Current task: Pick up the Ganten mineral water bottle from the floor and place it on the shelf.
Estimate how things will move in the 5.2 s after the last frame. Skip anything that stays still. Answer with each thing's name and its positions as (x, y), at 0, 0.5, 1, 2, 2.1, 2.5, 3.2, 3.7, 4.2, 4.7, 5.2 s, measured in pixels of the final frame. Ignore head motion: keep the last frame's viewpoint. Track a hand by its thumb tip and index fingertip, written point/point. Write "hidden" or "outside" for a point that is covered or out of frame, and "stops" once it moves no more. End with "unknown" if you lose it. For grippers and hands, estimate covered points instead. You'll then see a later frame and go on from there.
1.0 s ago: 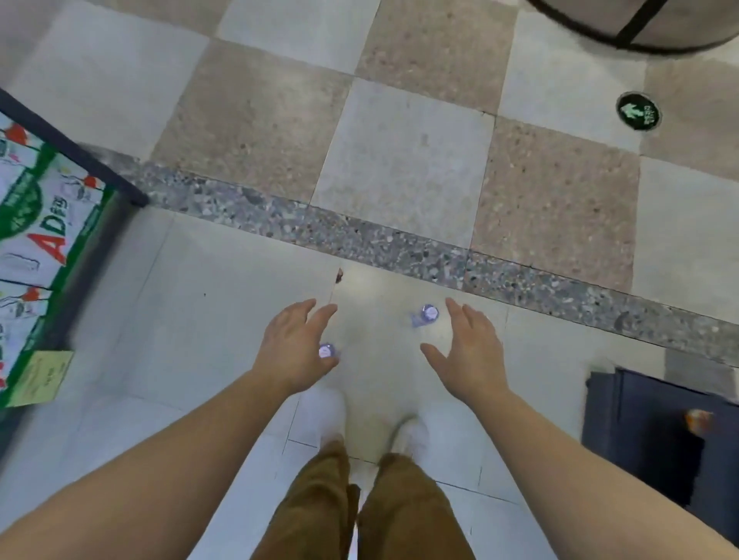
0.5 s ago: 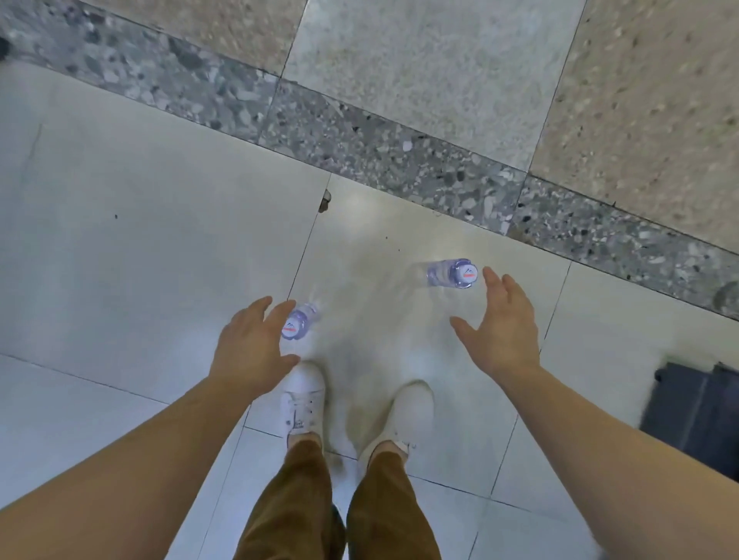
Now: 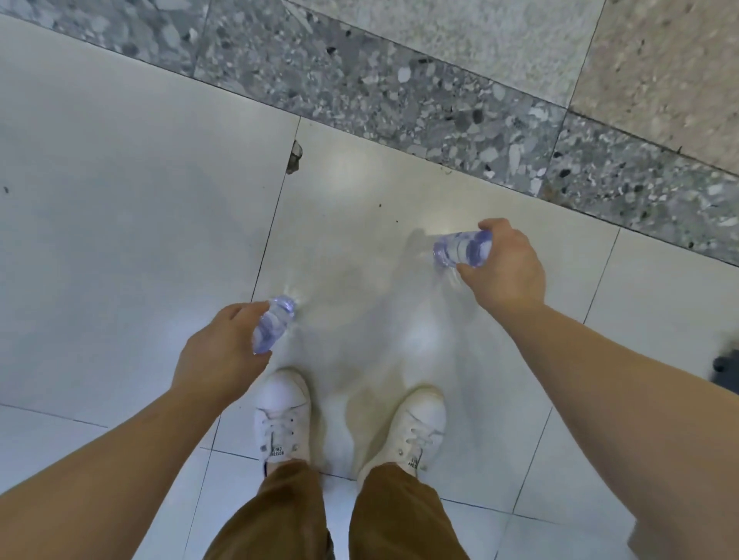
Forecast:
clear Ganten water bottle: (273, 324) (516, 198) hidden hidden hidden hidden hidden hidden hidden hidden hidden
clear Ganten water bottle: (461, 248) outside hidden hidden hidden hidden hidden hidden hidden hidden hidden
left hand: (264, 354)/(264, 306) (497, 251)/(523, 121) unknown
right hand: (465, 261)/(483, 223) outside unknown

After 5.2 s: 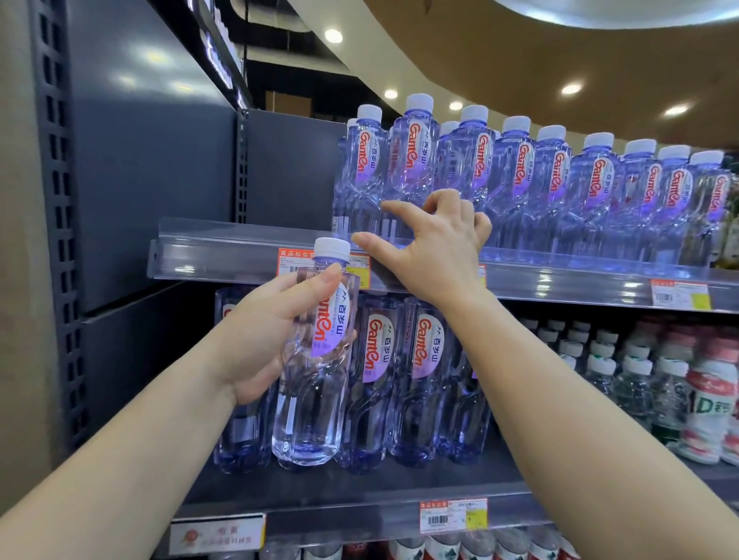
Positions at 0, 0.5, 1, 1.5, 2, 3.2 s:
clear Ganten water bottle: (316, 356) (313, 345) (357, 252) (395, 188) (374, 167) (382, 170)
clear Ganten water bottle: (411, 171) (425, 172) (474, 179) stops
left hand: (340, 276)/(362, 281) (335, 262)/(353, 272) (387, 165)/(391, 198) (402, 231)/(401, 208) (382, 195)/(380, 179) (397, 217)/(384, 194)
right hand: (358, 228)/(383, 199) (380, 217)/(397, 203) (345, 246)/(357, 213) (431, 157)/(392, 173) (498, 207)/(475, 210) (435, 383)/(427, 350)

